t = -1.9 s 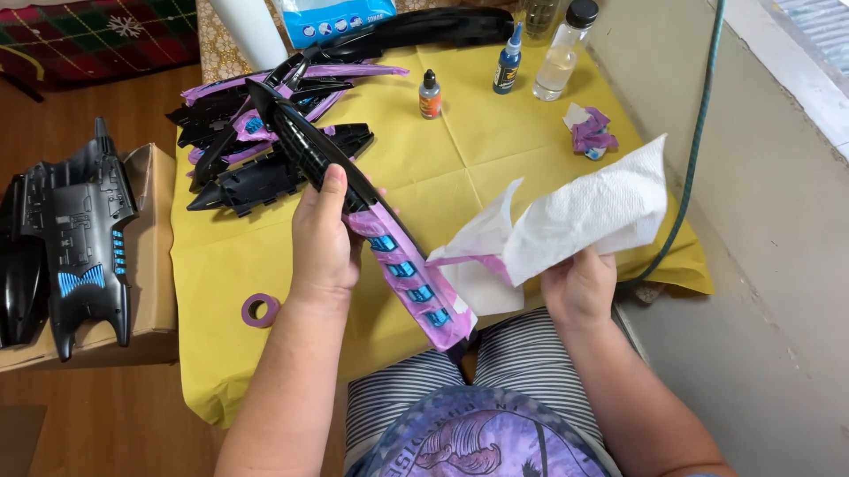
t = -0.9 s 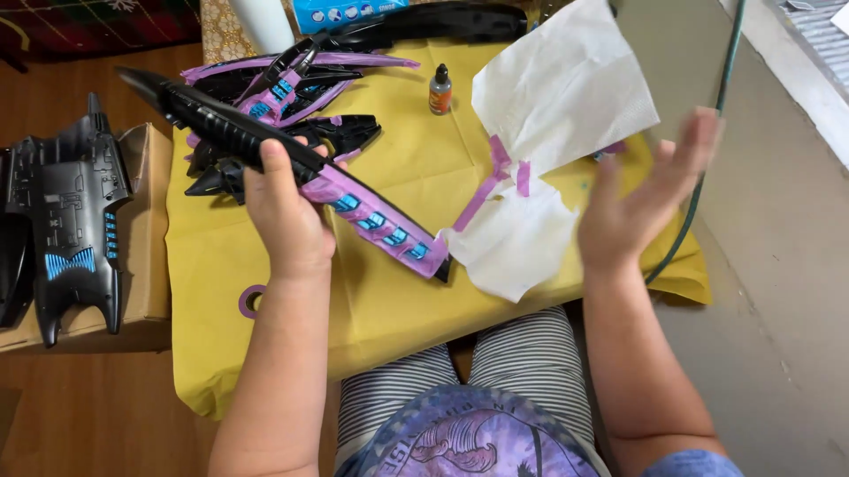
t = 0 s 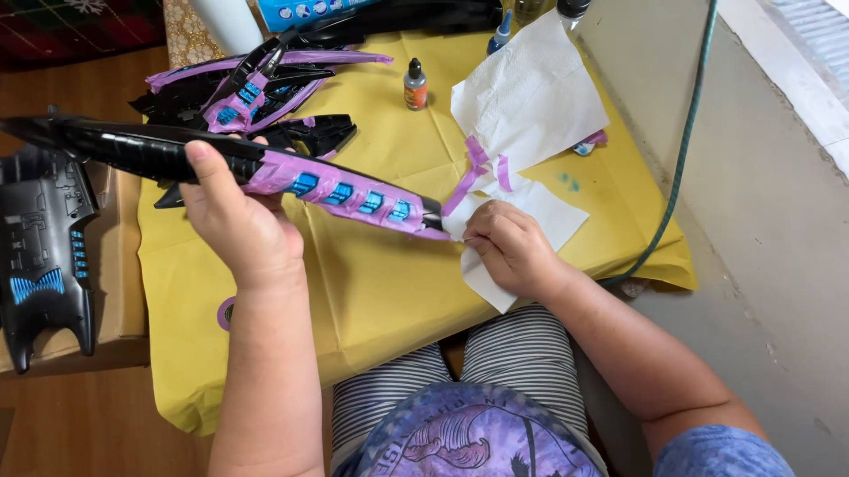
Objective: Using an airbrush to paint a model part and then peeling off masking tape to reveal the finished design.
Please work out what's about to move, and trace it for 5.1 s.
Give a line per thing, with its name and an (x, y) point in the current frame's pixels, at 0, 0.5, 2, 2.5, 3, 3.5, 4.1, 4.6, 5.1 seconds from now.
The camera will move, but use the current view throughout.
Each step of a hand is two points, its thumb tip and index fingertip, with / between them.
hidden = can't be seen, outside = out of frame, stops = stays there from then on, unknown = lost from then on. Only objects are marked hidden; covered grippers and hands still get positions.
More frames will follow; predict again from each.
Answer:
long black model part with blue vents: (239, 166) (219, 185) (347, 204) (365, 212) (427, 143) (424, 156) (429, 253) (425, 237) (437, 243)
white masking paper with purple tape: (524, 152) (536, 122) (553, 139) stops
strip of purple masking tape: (348, 176) (332, 209) (438, 228) (446, 224) (470, 209) (430, 225) (374, 271) (372, 233) (358, 228)
left hand: (182, 141)/(203, 138) (169, 175)/(207, 158) (311, 171)/(320, 170) (297, 177)/(315, 159) (506, 317)/(450, 225) (426, 302)/(413, 258) (313, 348)/(305, 333) (294, 303)/(269, 261) (270, 277)/(242, 223)
right hand: (468, 231)/(470, 237) (567, 121)/(561, 122) (472, 301)/(474, 246) (516, 287)/(477, 296) (430, 306)/(475, 231) (466, 302)/(480, 236) (535, 184)/(545, 158) (539, 186)/(550, 180) (574, 217)/(590, 211)

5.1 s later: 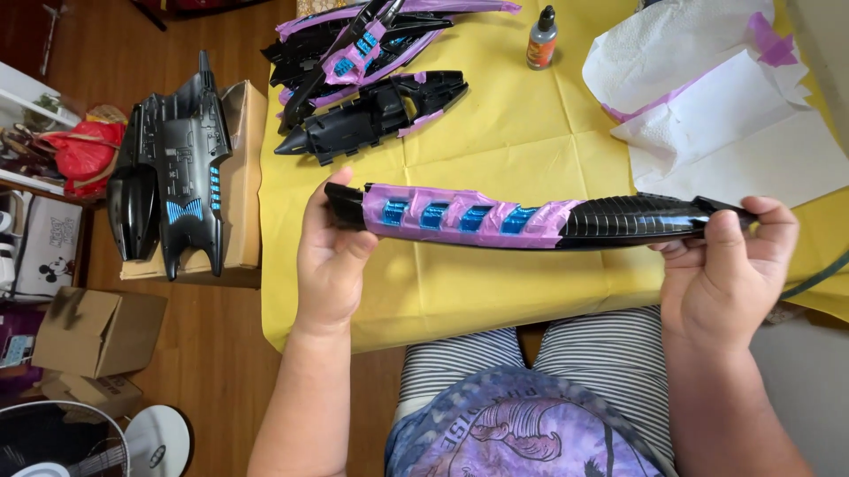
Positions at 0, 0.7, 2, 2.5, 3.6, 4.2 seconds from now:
long black model part with blue vents: (541, 223) (543, 225) (368, 233) (515, 186) (551, 230) (475, 264)
strip of purple masking tape: (458, 195) (451, 187) (360, 295) (542, 133) (597, 223) (448, 281)
left hand: (367, 233)/(347, 176) (363, 219)/(355, 175) (419, 234)/(447, 246) (482, 186)/(504, 146) (524, 265)/(532, 211) (482, 255)/(541, 251)
right hand: (723, 214)/(748, 210) (715, 235)/(748, 232) (542, 347)/(524, 328) (565, 274)/(564, 294) (681, 129)/(687, 123) (543, 223)/(527, 190)

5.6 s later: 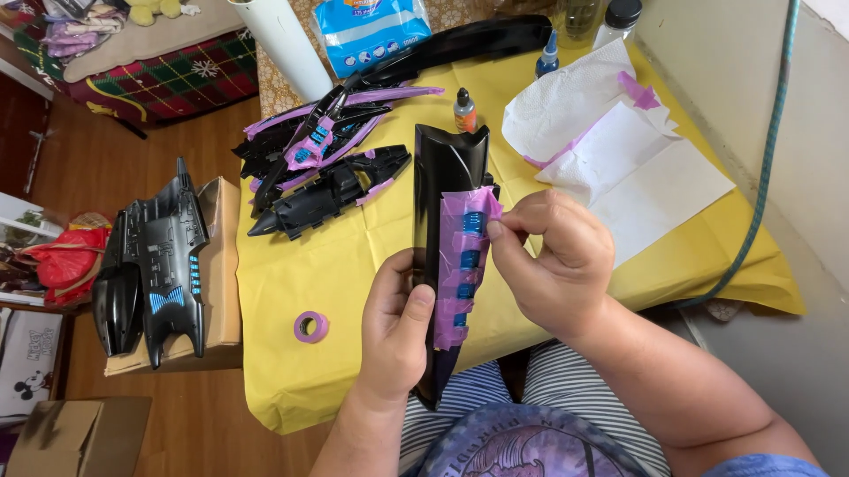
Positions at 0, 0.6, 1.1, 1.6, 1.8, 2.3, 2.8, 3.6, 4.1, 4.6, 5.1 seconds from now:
long black model part with blue vents: (448, 265) (441, 265) (444, 271) (445, 278) (435, 278) (440, 280) (425, 270) (406, 256) (410, 257) (434, 267) (437, 262)
strip of purple masking tape: (484, 238) (478, 237) (473, 240) (466, 247) (461, 261) (460, 264) (453, 257) (433, 300) (467, 284) (490, 213) (486, 223)
left hand: (426, 288)/(433, 256) (417, 288)/(426, 255) (419, 288)/(428, 258) (419, 288)/(430, 263) (403, 279)/(420, 256) (407, 274)/(427, 256) (397, 272)/(409, 249) (383, 271)/(385, 241) (390, 270)/(395, 242) (397, 255)/(424, 242) (400, 256)/(427, 241)
right hand: (497, 217)/(506, 234) (507, 206)/(514, 187) (484, 219)/(487, 224) (481, 246)/(479, 251) (476, 262)/(472, 269) (478, 265)/(473, 265) (481, 247)/(478, 262) (442, 321)/(444, 319) (507, 294)/(496, 299) (532, 206)/(515, 199) (478, 257)/(470, 246)

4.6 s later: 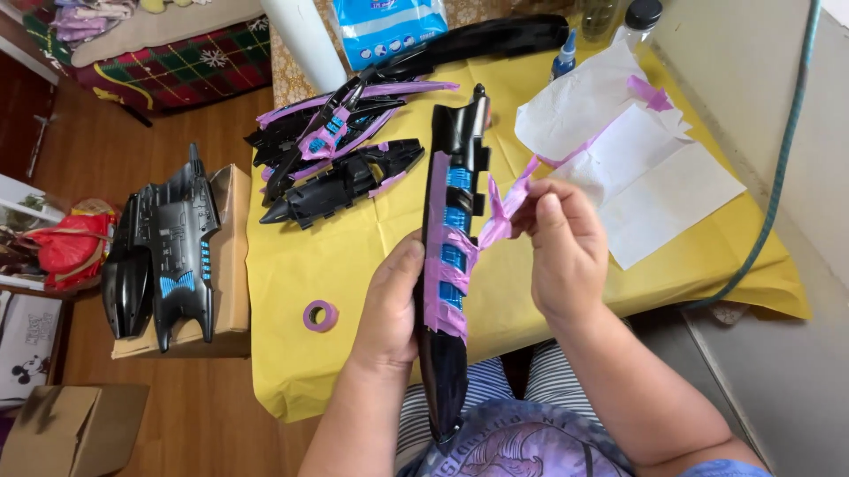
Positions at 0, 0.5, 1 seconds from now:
long black model part with blue vents: (448, 258) (453, 253) (383, 244)
strip of purple masking tape: (505, 207) (502, 215) (539, 206)
left hand: (413, 245)/(439, 233) (417, 245)/(443, 232) (350, 245)/(394, 236)
right hand: (548, 201)/(531, 193) (493, 249)/(486, 238) (522, 241)/(523, 243)

